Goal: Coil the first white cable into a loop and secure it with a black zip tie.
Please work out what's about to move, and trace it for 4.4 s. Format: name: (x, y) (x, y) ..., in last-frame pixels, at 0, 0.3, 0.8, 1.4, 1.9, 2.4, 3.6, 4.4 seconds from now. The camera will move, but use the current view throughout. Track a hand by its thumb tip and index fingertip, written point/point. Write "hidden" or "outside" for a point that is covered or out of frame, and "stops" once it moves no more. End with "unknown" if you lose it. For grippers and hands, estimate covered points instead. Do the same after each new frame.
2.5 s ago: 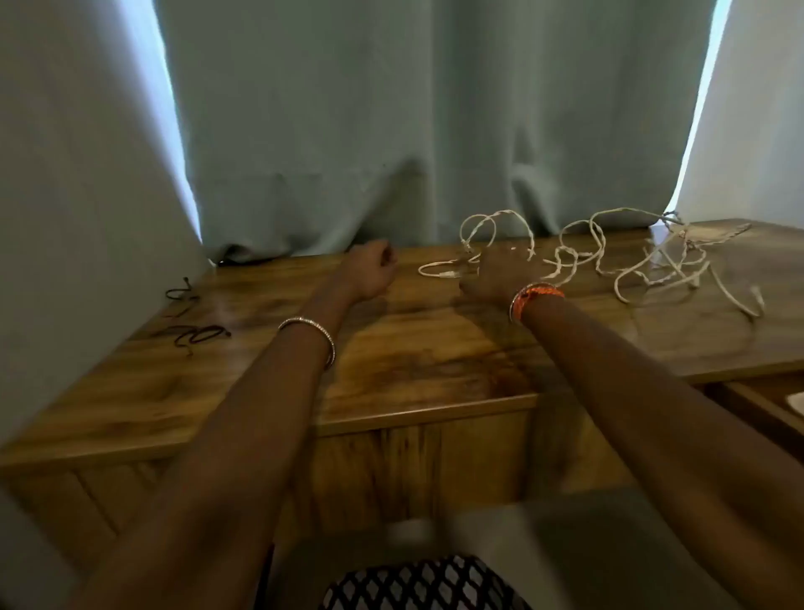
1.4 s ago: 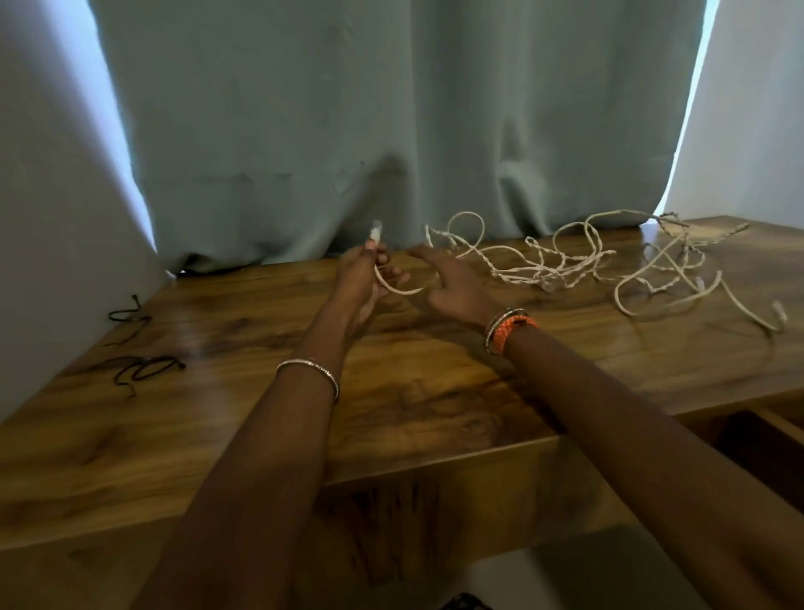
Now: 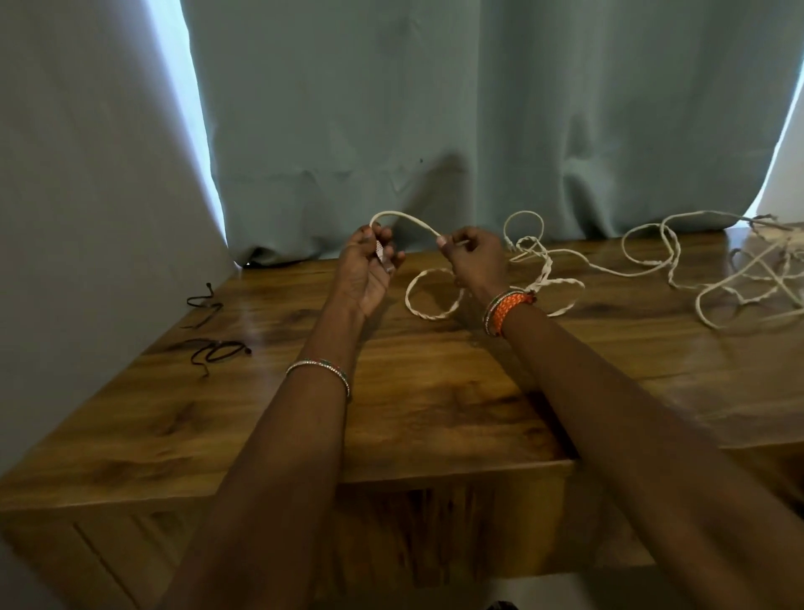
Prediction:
white twisted cable: (484, 283) (497, 243) (415, 270) (425, 292) (447, 273) (420, 249) (463, 241) (454, 258)
left hand: (378, 235)/(381, 231) (384, 217)/(397, 212) (379, 265)/(387, 260) (416, 273)/(416, 286) (407, 254)/(404, 267) (338, 198)/(336, 216) (449, 217)/(445, 219) (411, 217)/(394, 213)
right hand: (438, 238)/(442, 245) (452, 236)/(453, 239) (404, 300)/(393, 284) (427, 280)/(427, 278) (497, 235)/(523, 192) (515, 194)/(527, 187) (512, 239)/(508, 177) (457, 160)/(465, 191)

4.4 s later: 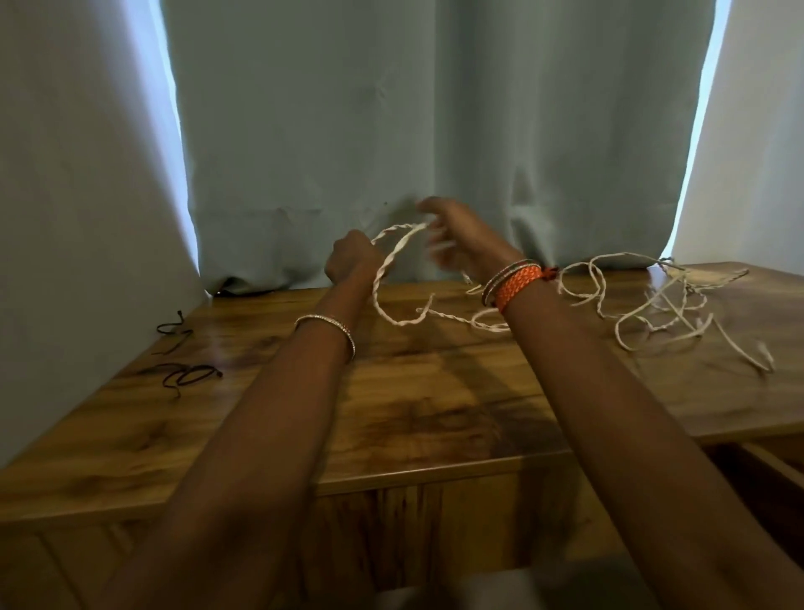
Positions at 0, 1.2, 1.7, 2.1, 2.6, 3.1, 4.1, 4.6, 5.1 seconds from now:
white twisted cable: (408, 289) (350, 353) (350, 353) (369, 342) (428, 314) (401, 294) (416, 285) (404, 310) (345, 304)
left hand: (374, 254)/(359, 249) (406, 266)/(414, 258) (415, 273)/(416, 282) (406, 267)/(408, 288) (409, 253)/(406, 276) (348, 226)/(347, 240) (373, 283)/(372, 281) (393, 288)/(391, 296) (326, 268)/(335, 276)
right hand: (410, 209)/(418, 234) (395, 324)/(397, 317) unknown

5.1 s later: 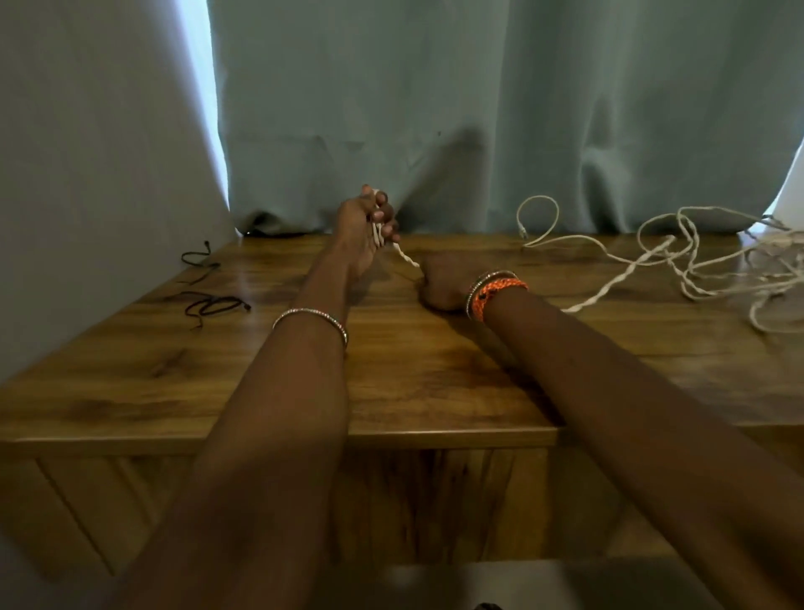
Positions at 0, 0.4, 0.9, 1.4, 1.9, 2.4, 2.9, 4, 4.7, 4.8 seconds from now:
white twisted cable: (392, 239) (394, 244) (428, 240) (459, 216) (455, 241) (398, 206) (405, 237) (475, 214) (420, 221) (422, 228)
left hand: (372, 195)/(384, 202) (398, 210)/(405, 223) (428, 239)/(432, 249) (453, 181)/(452, 204) (450, 209)/(448, 229) (376, 181)/(392, 189) (402, 198)/(415, 216) (460, 177)/(461, 205) (405, 187)/(421, 207) (414, 192)/(434, 210)
right hand: (421, 282)/(424, 279) (392, 274)/(405, 273) (421, 236)/(423, 233) (470, 161)/(478, 185) (477, 225)/(472, 219) (480, 270)/(484, 255) (439, 248)/(447, 253) (503, 201)/(487, 213) (471, 266)/(472, 263) (453, 279)/(460, 275)

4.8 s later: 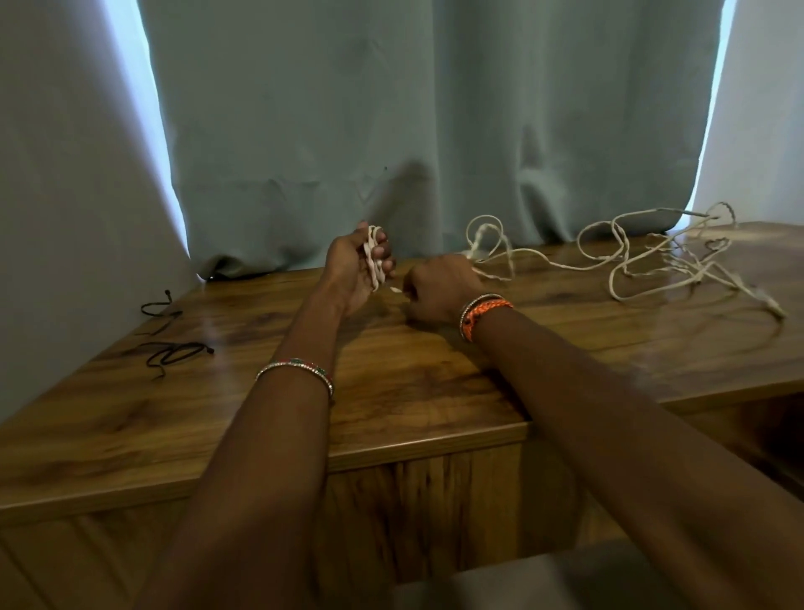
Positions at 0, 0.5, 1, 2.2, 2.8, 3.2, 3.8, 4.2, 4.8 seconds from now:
white twisted cable: (374, 257) (381, 269) (399, 276) (355, 260) (311, 262) (330, 268) (384, 273) (415, 251) (379, 264)
left hand: (363, 226)/(382, 240) (377, 229)/(390, 246) (403, 264)/(410, 277) (335, 238)/(339, 254) (281, 236)/(306, 244) (311, 227)/(334, 247) (380, 252)/(384, 279) (410, 208)/(406, 251) (360, 246)/(369, 260)
right hand: (410, 300)/(416, 296) (383, 328)/(404, 327) (405, 245)/(416, 249) (390, 275)/(373, 248) (374, 281)/(369, 264) (352, 297)/(351, 293) (398, 218)/(404, 221) (464, 219)/(453, 214) (446, 182)/(420, 178)

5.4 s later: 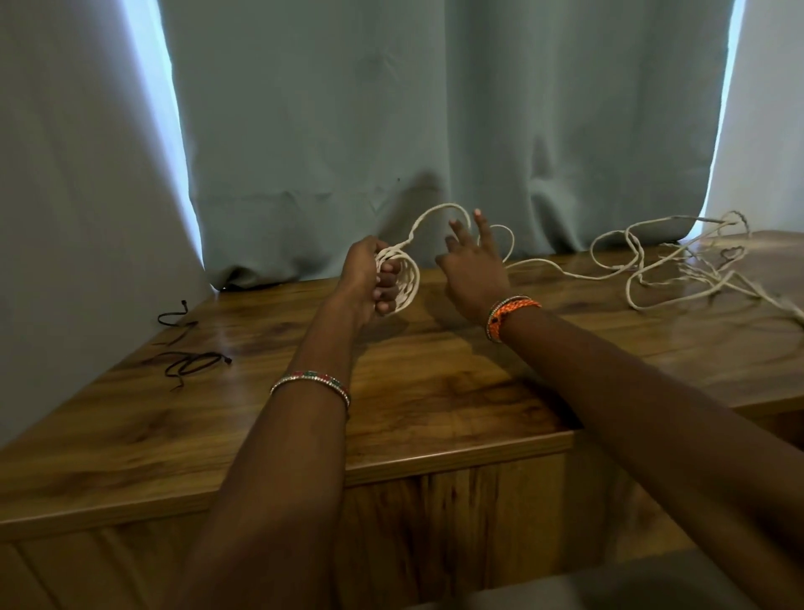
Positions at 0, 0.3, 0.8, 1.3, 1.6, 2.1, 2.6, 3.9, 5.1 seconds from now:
white twisted cable: (401, 273) (407, 273) (418, 269) (390, 259) (401, 269) (423, 274) (438, 261) (388, 285) (113, 316)
left hand: (386, 253)/(387, 268) (393, 251)/(390, 265) (405, 241)/(401, 257) (380, 219)/(397, 236) (403, 232)/(415, 253) (426, 241)/(435, 273) (423, 219)/(435, 254) (361, 264)/(384, 279) (50, 273)/(94, 302)
right hand: (454, 268)/(445, 258) (438, 258)/(430, 253) (429, 275)/(414, 264) (408, 327)/(411, 312) (405, 354)/(418, 345) (417, 229)/(406, 235) (431, 224)/(428, 228) (390, 239)/(384, 268) (212, 318)/(207, 321)

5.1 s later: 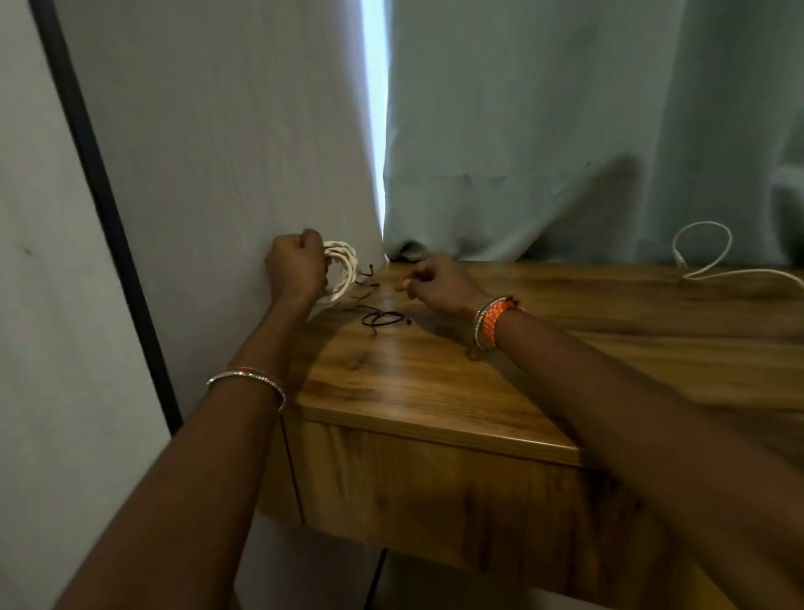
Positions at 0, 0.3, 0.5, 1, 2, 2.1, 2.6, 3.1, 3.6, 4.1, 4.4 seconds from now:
white twisted cable: (338, 270) (347, 279) (347, 283) (347, 286) (355, 290) (356, 290) (411, 267) (501, 271) (479, 281) (492, 270) (501, 274)
black zip tie: (386, 317) (386, 317) (387, 319) (388, 322) (418, 303) (421, 307) (459, 242) (547, 270) (511, 264) hidden hidden
left hand: (306, 231)/(328, 257) (314, 239)/(328, 270) (313, 239)/(327, 268) (313, 241)/(329, 272) (328, 240)/(336, 278) (328, 241)/(337, 278) (392, 224)/(403, 239) (481, 227)/(488, 236) (458, 243)/(465, 251) (472, 233)/(479, 242) (489, 248)/(499, 256)
right hand: (403, 283)/(398, 285) (390, 306)/(383, 309) (391, 304)/(387, 306) (390, 319)/(385, 316) (413, 290)/(423, 292) (419, 294)/(424, 301) (461, 231)/(461, 229) (559, 259)/(562, 246) (528, 266)/(521, 262) (508, 262)/(503, 242) (528, 274)/(517, 251)

